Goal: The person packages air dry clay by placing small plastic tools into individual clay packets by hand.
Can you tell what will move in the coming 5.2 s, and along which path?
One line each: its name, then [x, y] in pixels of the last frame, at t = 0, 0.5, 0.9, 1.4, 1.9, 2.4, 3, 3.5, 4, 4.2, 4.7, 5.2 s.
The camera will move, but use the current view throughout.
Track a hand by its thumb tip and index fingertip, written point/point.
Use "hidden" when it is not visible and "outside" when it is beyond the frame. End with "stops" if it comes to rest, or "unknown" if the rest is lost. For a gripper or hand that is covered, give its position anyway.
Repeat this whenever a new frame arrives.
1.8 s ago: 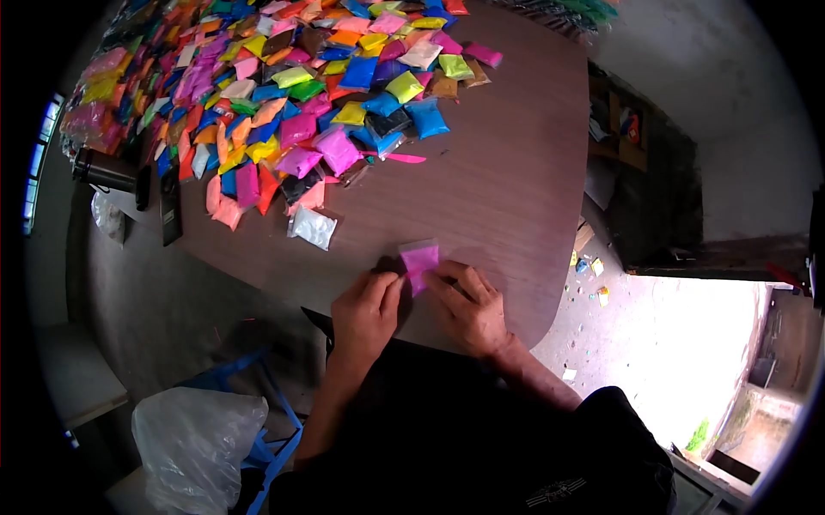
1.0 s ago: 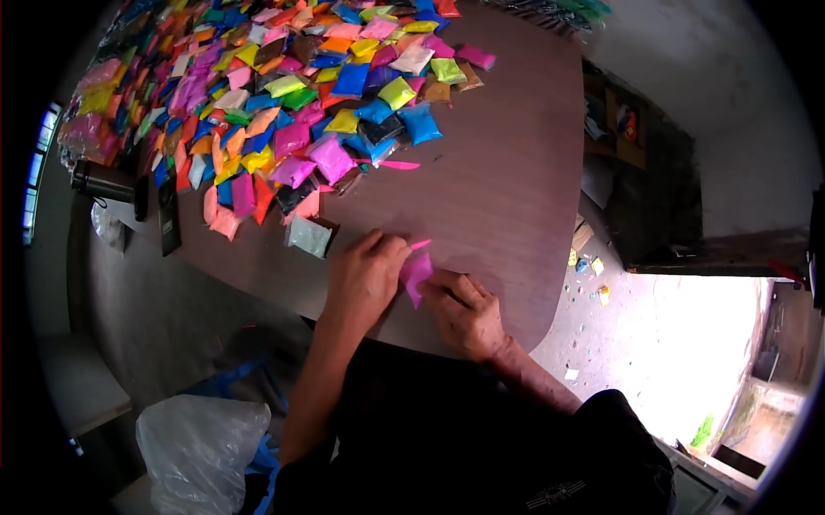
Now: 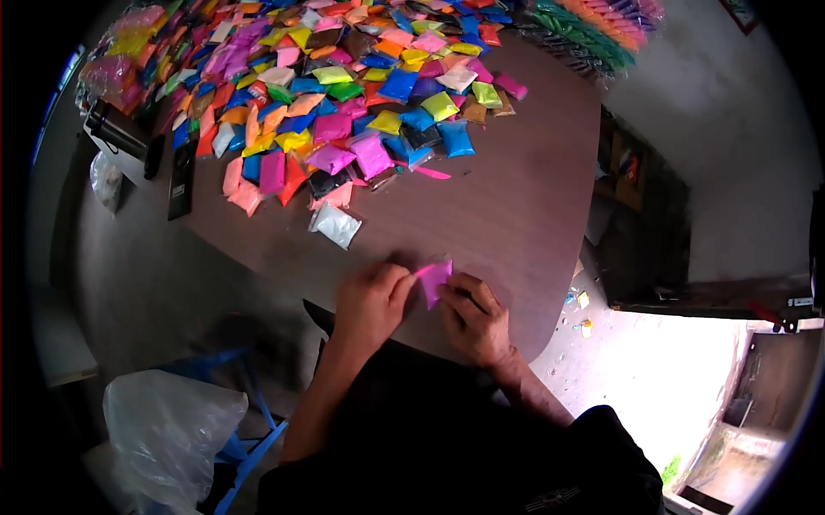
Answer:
pink clay packet: [436, 282] [457, 227] [451, 191] stops
pink clay packet: [331, 158] [331, 158] [331, 158] [327, 153] [364, 249] [397, 252] [383, 241] [381, 261] [388, 254] [383, 237] [388, 234] [394, 227]
pink plastic clay tool: [419, 274] [378, 273] [360, 269] hidden hidden hidden hidden hidden hidden hidden [354, 279] [350, 279]
left hand: [411, 275]/[402, 276] [371, 280]/[361, 277] [357, 276]/[351, 277] [357, 276]/[354, 272] [337, 271]/[339, 263] [391, 249]/[392, 246] [389, 245]/[389, 248] [380, 248]/[375, 256] [387, 236]/[384, 246] [400, 235]/[395, 242] [397, 230]/[398, 241] [398, 234]/[402, 253]
right hand: [447, 302]/[441, 290] [454, 248]/[455, 234] [434, 197]/[437, 184] [325, 169]/[322, 148] [381, 247]/[373, 271] [407, 232]/[401, 242] [406, 220]/[393, 229] [397, 231]/[382, 236] [399, 226]/[388, 234] [409, 217]/[398, 237] [409, 213]/[396, 230] [411, 211]/[399, 215]

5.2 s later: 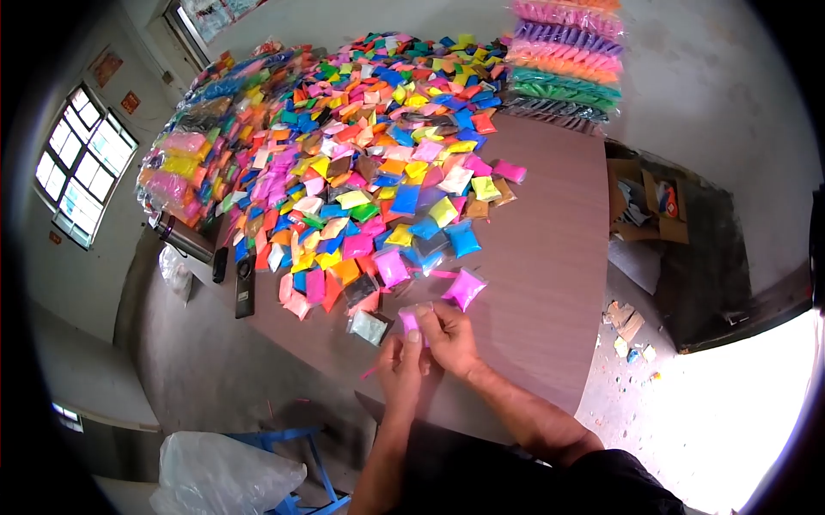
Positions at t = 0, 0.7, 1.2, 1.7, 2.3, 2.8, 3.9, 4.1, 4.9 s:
pink clay packet: [414, 324] [413, 329] [412, 336] [412, 338] [418, 337] [422, 344] [446, 345] [441, 347] [445, 335]
left hand: [410, 331]/[418, 346] [407, 329]/[418, 339] [397, 328]/[407, 338] [399, 329]/[407, 338] [410, 329]/[412, 327] [415, 336]/[418, 330] [434, 352]/[432, 340] [432, 352]/[431, 341] [440, 354]/[439, 340]
right hand: [420, 311]/[413, 315] [415, 313]/[409, 321] [413, 318]/[410, 329] [412, 320]/[412, 326] [420, 319]/[420, 326] [423, 333]/[421, 338] [450, 341]/[447, 337] [445, 342]/[442, 336] [453, 339]/[451, 326]

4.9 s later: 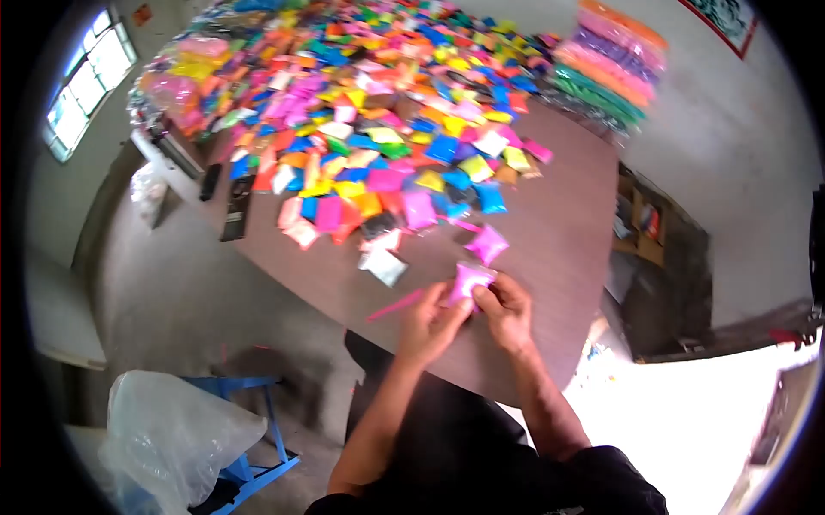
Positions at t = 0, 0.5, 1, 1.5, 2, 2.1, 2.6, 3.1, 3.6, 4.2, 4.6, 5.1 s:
pink clay packet: [470, 285] [469, 286] [460, 296] [457, 303] [452, 304] [458, 301] [461, 300] [463, 297] [463, 297] [459, 303] [457, 306] [463, 313]
left hand: [466, 302]/[463, 288] [463, 304]/[458, 289] [453, 295]/[449, 295] [450, 293]/[447, 296] [443, 291]/[442, 294] [448, 291]/[447, 295] [458, 294]/[453, 297] [457, 297]/[455, 297] [459, 299]/[453, 299] [454, 294]/[453, 296] [448, 293]/[446, 291] [458, 301]/[454, 296]
right hand: [476, 289]/[474, 277] [476, 289]/[473, 273] [466, 295]/[460, 284] [463, 296]/[456, 286] [462, 297]/[454, 288] [467, 293]/[461, 283] [467, 292]/[463, 282] [469, 291]/[466, 281] [468, 294]/[464, 283] [465, 297]/[461, 289] [462, 300]/[459, 290] [469, 297]/[465, 293]

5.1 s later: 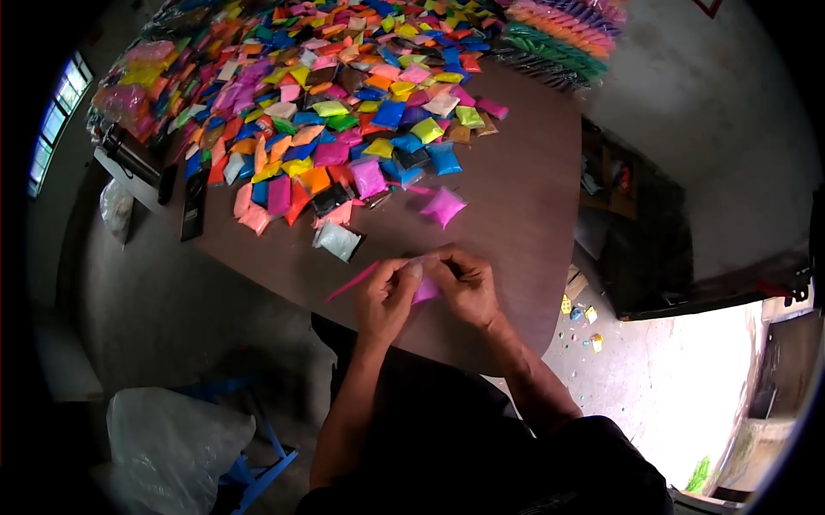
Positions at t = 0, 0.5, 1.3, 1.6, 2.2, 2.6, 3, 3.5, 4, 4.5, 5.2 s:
pink clay packet: [423, 281] [441, 301] [446, 303] [440, 284] [437, 297] [443, 295] [446, 293] [451, 295] [455, 293] [450, 296] [443, 301]
pink plastic clay tool: [353, 281] [357, 277] [399, 279] [398, 280] [396, 281] [426, 289] [433, 298] [439, 297] [456, 283] [439, 305] [433, 306]
left hand: [416, 269]/[412, 264] [346, 291]/[340, 282] [390, 291]/[382, 289] [422, 294]/[419, 286] [395, 289]/[391, 286] [413, 296]/[411, 290] [419, 306]/[417, 301] [429, 303]/[425, 298] [442, 284]/[442, 280] [430, 310]/[424, 307] [423, 308]/[417, 307]
right hand: [428, 264]/[424, 260] [450, 295]/[457, 271] [440, 329]/[449, 297] [438, 329]/[434, 299] [440, 331]/[447, 302] [443, 322]/[451, 300] [447, 317]/[454, 301] [448, 318]/[455, 301] [455, 315]/[459, 303] [458, 310]/[461, 299] [461, 306]/[459, 293]

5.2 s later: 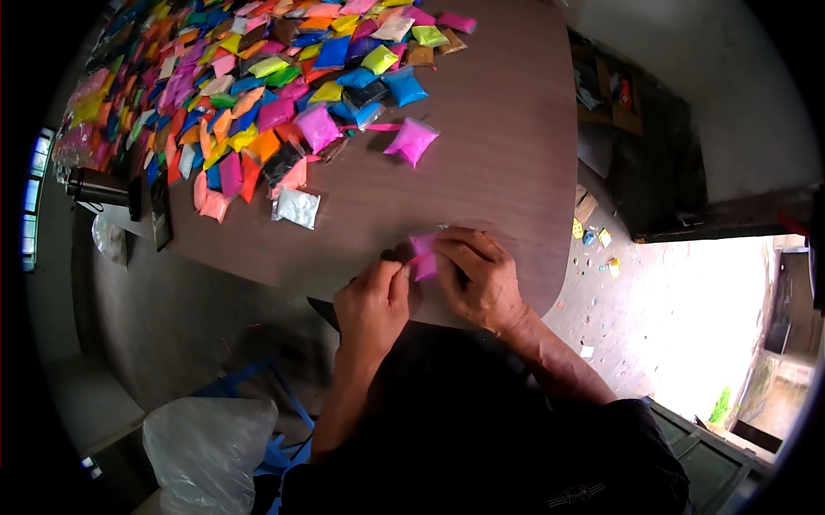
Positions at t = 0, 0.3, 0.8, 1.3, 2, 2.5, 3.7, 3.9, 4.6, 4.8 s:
pink clay packet: [424, 256] [424, 258] [424, 253] [422, 259] [423, 259] [423, 258] [417, 260] [419, 263] [436, 276] [574, 205]
pink plastic clay tool: [412, 264] [397, 263] [402, 289] [397, 297] [408, 310] [539, 348] [368, 310] [377, 286] [381, 261] [424, 290]
left hand: [403, 267]/[396, 267] [390, 271]/[380, 274] [396, 299]/[389, 299] [393, 307]/[386, 304] [398, 320]/[398, 312] [534, 362]/[540, 352] [363, 322]/[363, 311] [366, 296]/[365, 288] [372, 273]/[368, 269] [413, 299]/[411, 294]
right hand: [447, 258]/[441, 244] [441, 260]/[434, 242] [438, 246]/[435, 235] [434, 252]/[432, 240] [435, 254]/[436, 238] [431, 253]/[438, 240] [424, 296]/[423, 267] [441, 295]/[430, 276] [462, 299]/[460, 286] [581, 231]/[587, 217]

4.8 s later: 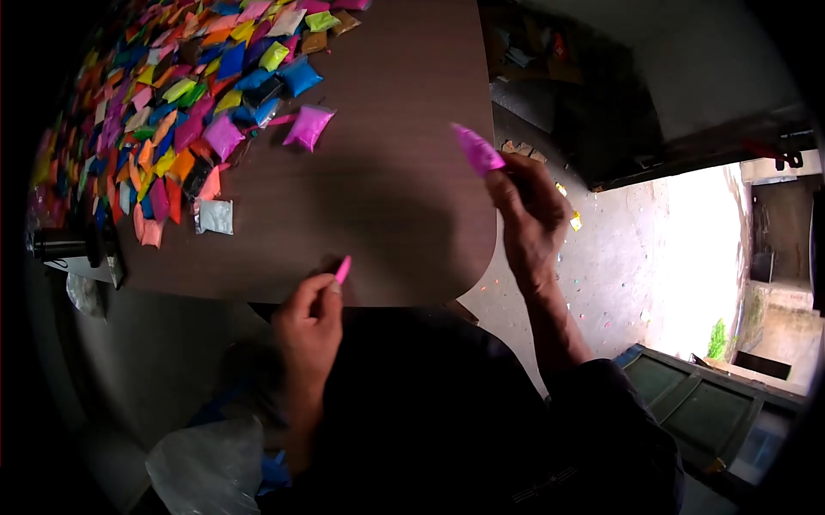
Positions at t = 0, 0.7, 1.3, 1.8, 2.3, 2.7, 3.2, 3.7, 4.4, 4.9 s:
pink clay packet: [478, 149] [481, 168] [450, 184] [355, 265] [358, 264] [357, 266] [353, 267] [360, 266] [353, 267] [346, 270]
pink plastic clay tool: [342, 273] [425, 304] [493, 327] [349, 274] [356, 261] [343, 228] [317, 256] [356, 238] [323, 261] [317, 270]
left hand: [331, 284]/[330, 280] [430, 285]/[430, 281] [483, 329]/[490, 324] [339, 281]/[335, 274] [342, 266]/[337, 260] [335, 230]/[332, 229] [308, 266]/[302, 265] [344, 235]/[340, 240] [315, 270]/[309, 269] [310, 279]/[302, 279]
right hand: [492, 176]/[496, 160] [497, 196]/[502, 179] [471, 210]/[474, 190] [398, 293]/[373, 279] [393, 294]/[373, 280] [393, 294]/[373, 281] [389, 291]/[371, 281] [390, 291]/[370, 279] [388, 290]/[369, 280] [375, 297]/[358, 278]

